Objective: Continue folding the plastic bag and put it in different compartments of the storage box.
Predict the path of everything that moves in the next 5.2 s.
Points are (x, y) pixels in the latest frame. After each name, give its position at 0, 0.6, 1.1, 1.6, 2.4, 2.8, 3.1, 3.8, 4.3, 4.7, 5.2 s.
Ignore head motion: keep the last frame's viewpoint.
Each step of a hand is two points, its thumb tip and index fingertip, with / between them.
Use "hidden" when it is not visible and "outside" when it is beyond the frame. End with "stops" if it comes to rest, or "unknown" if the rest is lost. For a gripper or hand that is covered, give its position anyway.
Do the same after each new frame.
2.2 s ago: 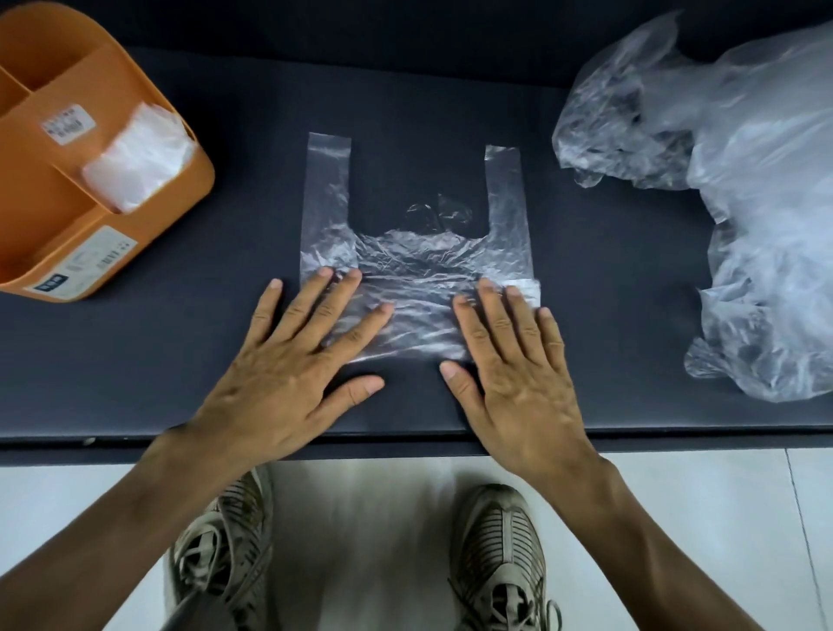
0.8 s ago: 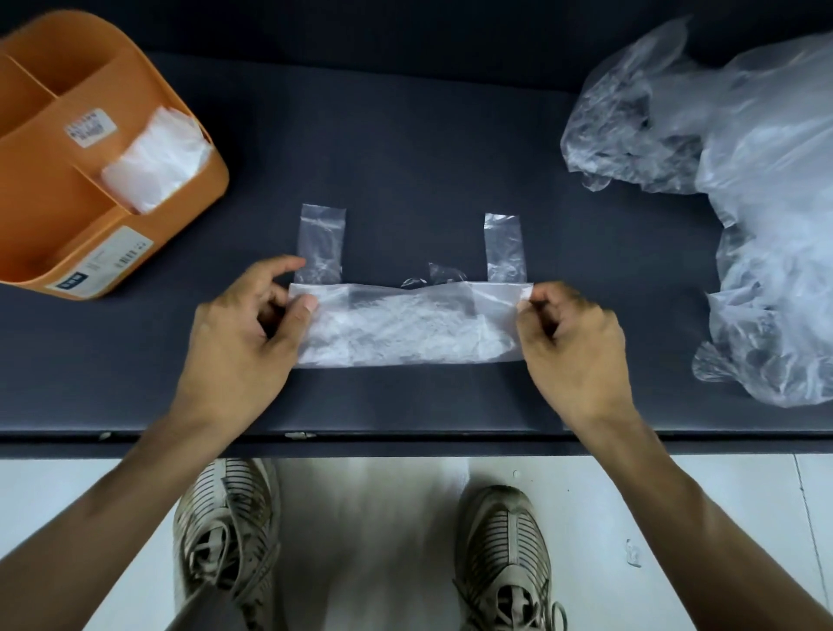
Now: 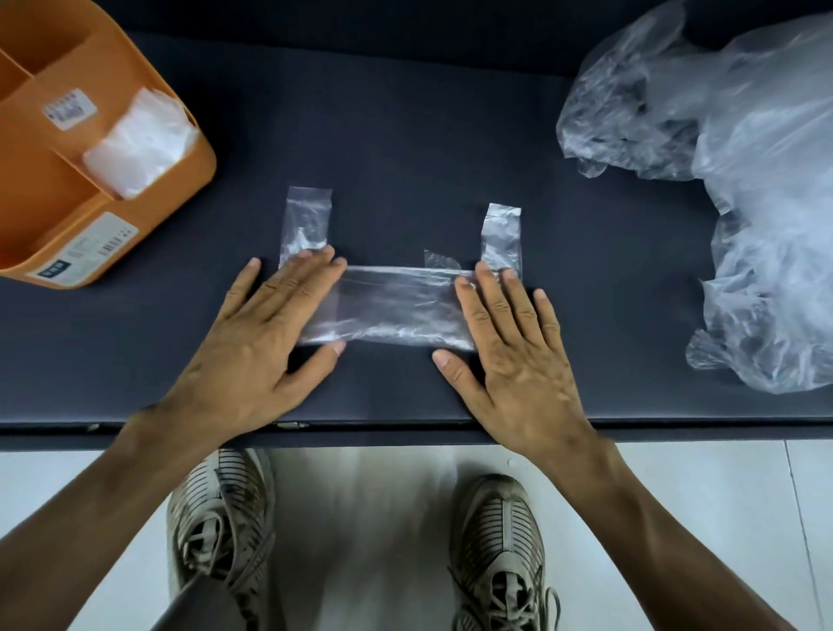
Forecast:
clear plastic bag: (397, 303) (401, 311) (407, 294) (410, 315) (400, 318) (448, 271) (455, 299) (405, 298) (409, 261) (451, 186) (425, 253)
left hand: (328, 339)/(333, 262) (291, 307)/(308, 278) (302, 273)/(271, 241) (315, 293)/(305, 278) (322, 292)/(319, 244) (354, 334)/(379, 328) (382, 377)/(405, 366) (363, 307)/(384, 284) (320, 257)/(333, 236) (307, 219)/(316, 200) (333, 260)/(348, 254)
right hand: (442, 349)/(469, 279) (515, 325)/(502, 296) (528, 287)/(553, 267) (510, 309)/(518, 302) (505, 336)/(500, 301) (581, 253)/(556, 199) (550, 266)/(539, 224) (490, 270)/(484, 219) (516, 274)/(517, 272) (588, 182)/(630, 136) (532, 256)/(554, 196)

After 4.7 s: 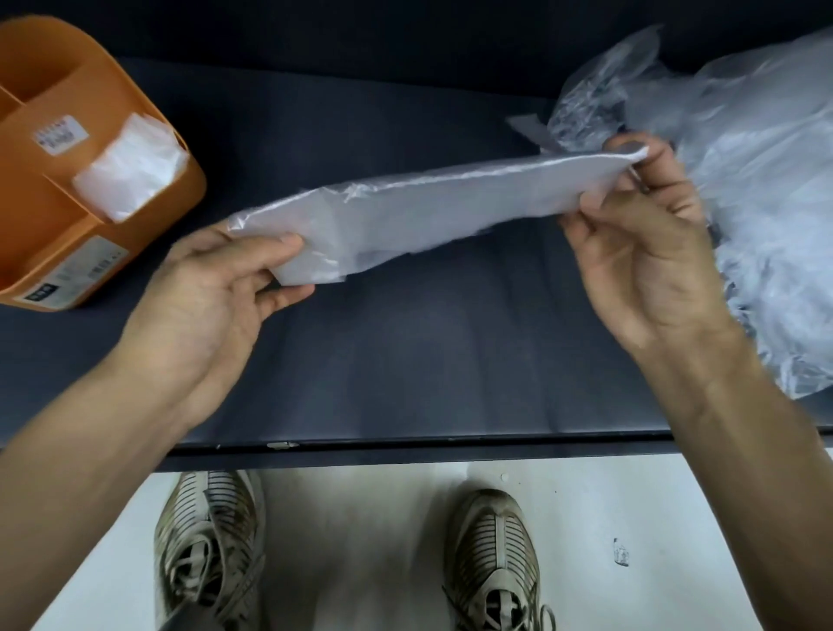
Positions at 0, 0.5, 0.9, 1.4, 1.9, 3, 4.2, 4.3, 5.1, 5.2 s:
clear plastic bag: (436, 208) (413, 271) (452, 300) (443, 331) (445, 335) (441, 299) (416, 289) (418, 293) (412, 303) (410, 301)
left hand: (295, 242)/(303, 223) (322, 279)/(337, 273) (317, 338)/(363, 345) (324, 368)/(368, 374) (328, 363)/(367, 370) (401, 387)/(394, 337) (402, 360)/(401, 333) (408, 364)/(400, 325) (391, 351)/(390, 315) (398, 355)/(393, 317)
right hand: (568, 203)/(607, 160) (519, 272)/(539, 213) (574, 270)/(588, 179) (514, 232)/(522, 208) (539, 276)/(528, 225) (453, 377)/(455, 380) (451, 368)/(446, 330) (456, 353)/(449, 324) (445, 337)/(444, 297) (448, 344)/(438, 315)

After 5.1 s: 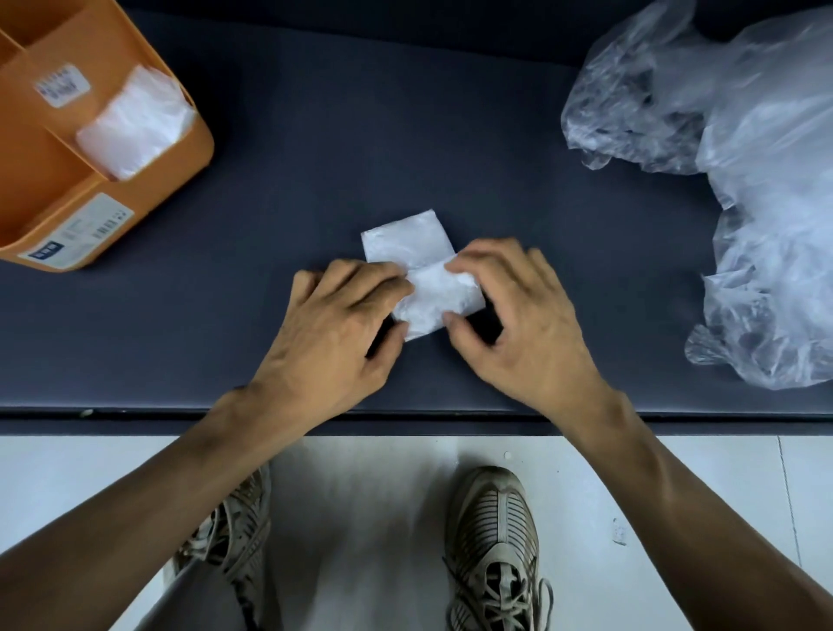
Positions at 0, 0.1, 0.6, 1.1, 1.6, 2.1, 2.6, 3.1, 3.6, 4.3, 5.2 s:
clear plastic bag: (423, 276) (421, 274) (418, 282) (420, 285) (417, 291) (405, 300) (424, 285) (416, 286) (420, 266) (426, 258) (437, 268)
left hand: (400, 323)/(400, 288) (407, 327)/(402, 290) (396, 311)/(406, 289) (421, 305)/(411, 236) (401, 272)/(375, 256) (382, 274)/(380, 273) (416, 285)/(420, 282) (419, 295)/(404, 243) (406, 269)/(400, 274) (386, 232)/(379, 263) (187, 218)/(143, 146)
right hand: (455, 311)/(455, 270) (458, 318)/(449, 289) (442, 316)/(440, 268) (444, 304)/(439, 259) (444, 321)/(435, 318) (433, 334)/(430, 330) (442, 305)/(436, 287) (447, 289)/(445, 288) (448, 274)/(461, 251) (445, 252)/(441, 247) (454, 259)/(452, 254)

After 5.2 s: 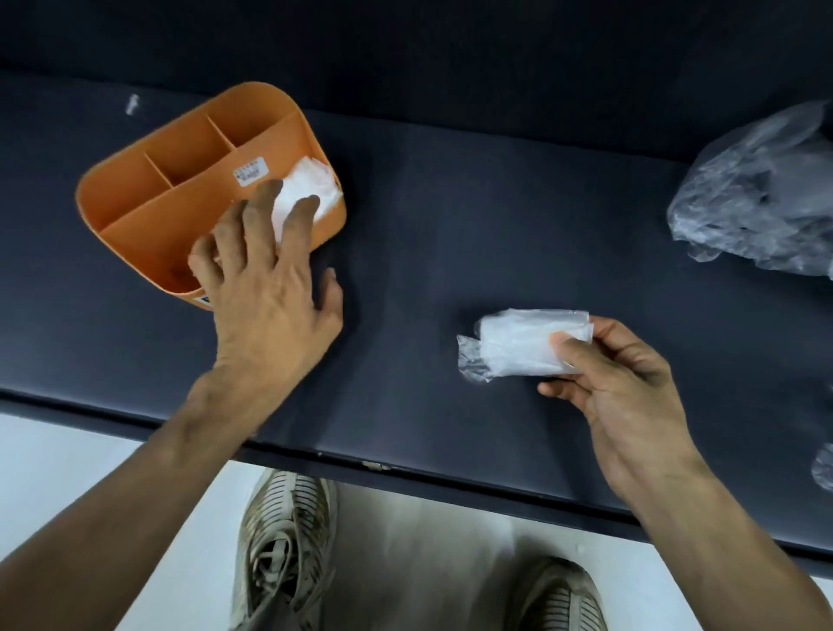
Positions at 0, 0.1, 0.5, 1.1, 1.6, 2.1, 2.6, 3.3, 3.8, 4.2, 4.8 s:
clear plastic bag: (531, 343) (517, 347) (504, 323) (357, 290) (360, 297) (310, 251) stops
orange divided storage box: (212, 193) (208, 189) (346, 227) (385, 233) (384, 233) (348, 198) stops
clear plastic bag: (823, 464) (823, 464) (823, 464) (823, 464) (823, 464) (823, 464) (823, 464) (821, 385) (670, 367) (632, 364) (642, 399)
left hand: (318, 277)/(298, 219) (297, 271)/(284, 223) (390, 314)/(422, 277) (373, 366)/(372, 323) (361, 364)/(357, 339) (346, 326)/(366, 290) (549, 363)/(542, 317) (554, 373)/(557, 309) (538, 388)/(545, 369) (484, 318)/(532, 321) (524, 312)/(562, 235)
right hand: (552, 339)/(552, 335) (542, 341)/(541, 338) (536, 317)/(551, 307) (374, 290)/(373, 311) (419, 356)/(397, 321) (473, 363)/(450, 329) (719, 407)/(733, 357) (633, 412)/(622, 394) (696, 412)/(728, 363) (670, 392)/(675, 410) (733, 314)/(730, 378)

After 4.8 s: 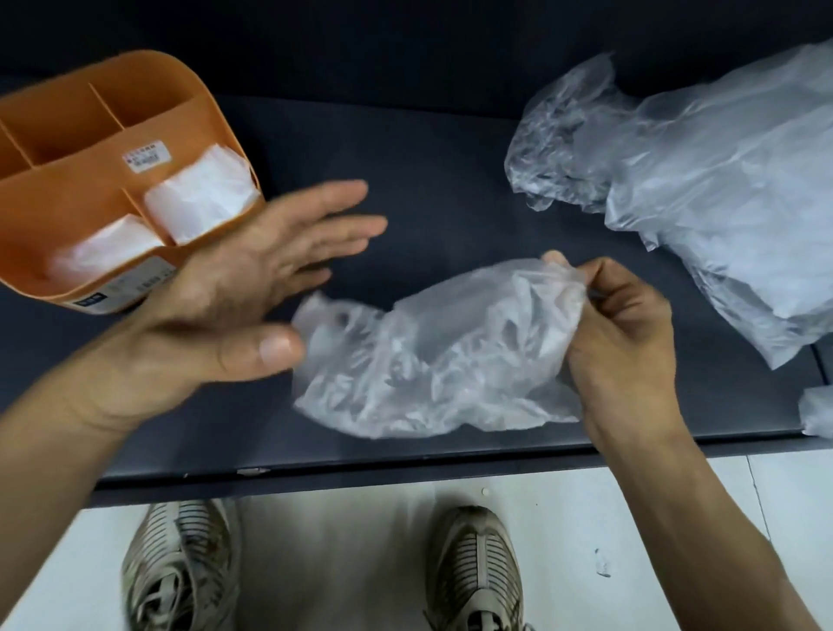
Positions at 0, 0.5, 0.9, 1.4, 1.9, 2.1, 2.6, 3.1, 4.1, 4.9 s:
clear plastic bag: (442, 351) (393, 354) (413, 360) (418, 399) (412, 432) (419, 450) (497, 389) (508, 372) (493, 351) (503, 325)
left hand: (342, 284)/(373, 200) (331, 343)/(351, 325) (303, 284)/(338, 215) (368, 308)/(380, 298) (379, 286)/(379, 278) (423, 302)/(415, 292) (309, 278)/(345, 297) (313, 310)/(307, 287) (413, 378)/(399, 407) (344, 407)/(327, 389)
right hand: (540, 256)/(551, 314) (496, 347)/(491, 298) (515, 338)/(501, 341) (530, 342)/(521, 338) (564, 323)/(552, 297) (421, 318)/(428, 323) (552, 266)/(539, 277) (575, 265)/(561, 278) (622, 367)/(594, 404) (617, 377)/(622, 391)

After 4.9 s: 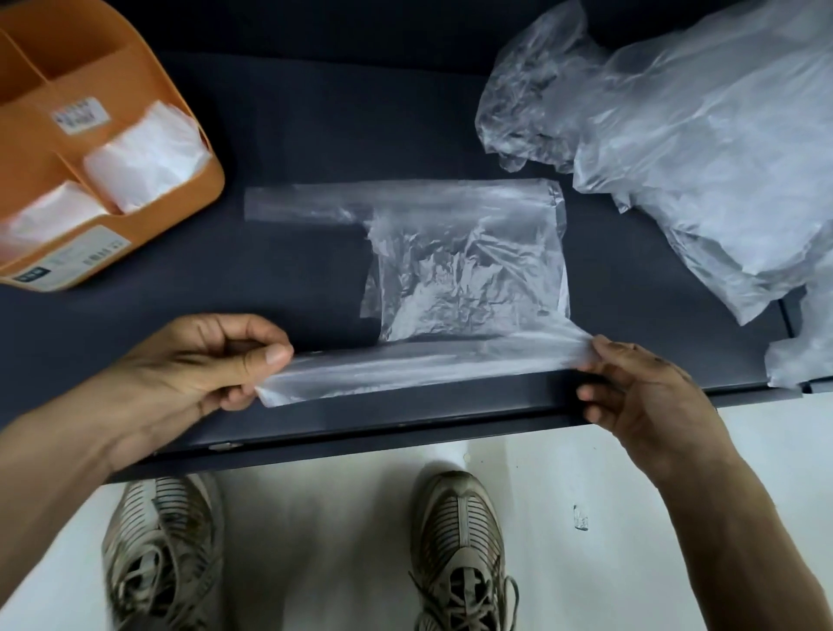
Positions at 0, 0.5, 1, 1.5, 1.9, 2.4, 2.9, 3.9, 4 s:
clear plastic bag: (469, 284) (472, 274) (467, 271) (474, 257) (450, 255) (425, 269) (414, 295) (392, 305) (386, 300)
left hand: (305, 372)/(292, 358) (293, 373)/(293, 345) (299, 362)/(283, 335) (271, 304)/(283, 286) (261, 282)/(250, 270) (312, 311)/(302, 290) (350, 343)/(344, 293) (365, 356)/(340, 286) (385, 387)/(355, 303)
right hand: (590, 337)/(594, 350) (594, 337)/(597, 346) (590, 339)/(587, 344) (587, 344)/(584, 346) (542, 370)/(538, 374) (533, 334)/(531, 339) (454, 394)/(456, 387) (422, 382)/(444, 322) (407, 378)/(429, 318)

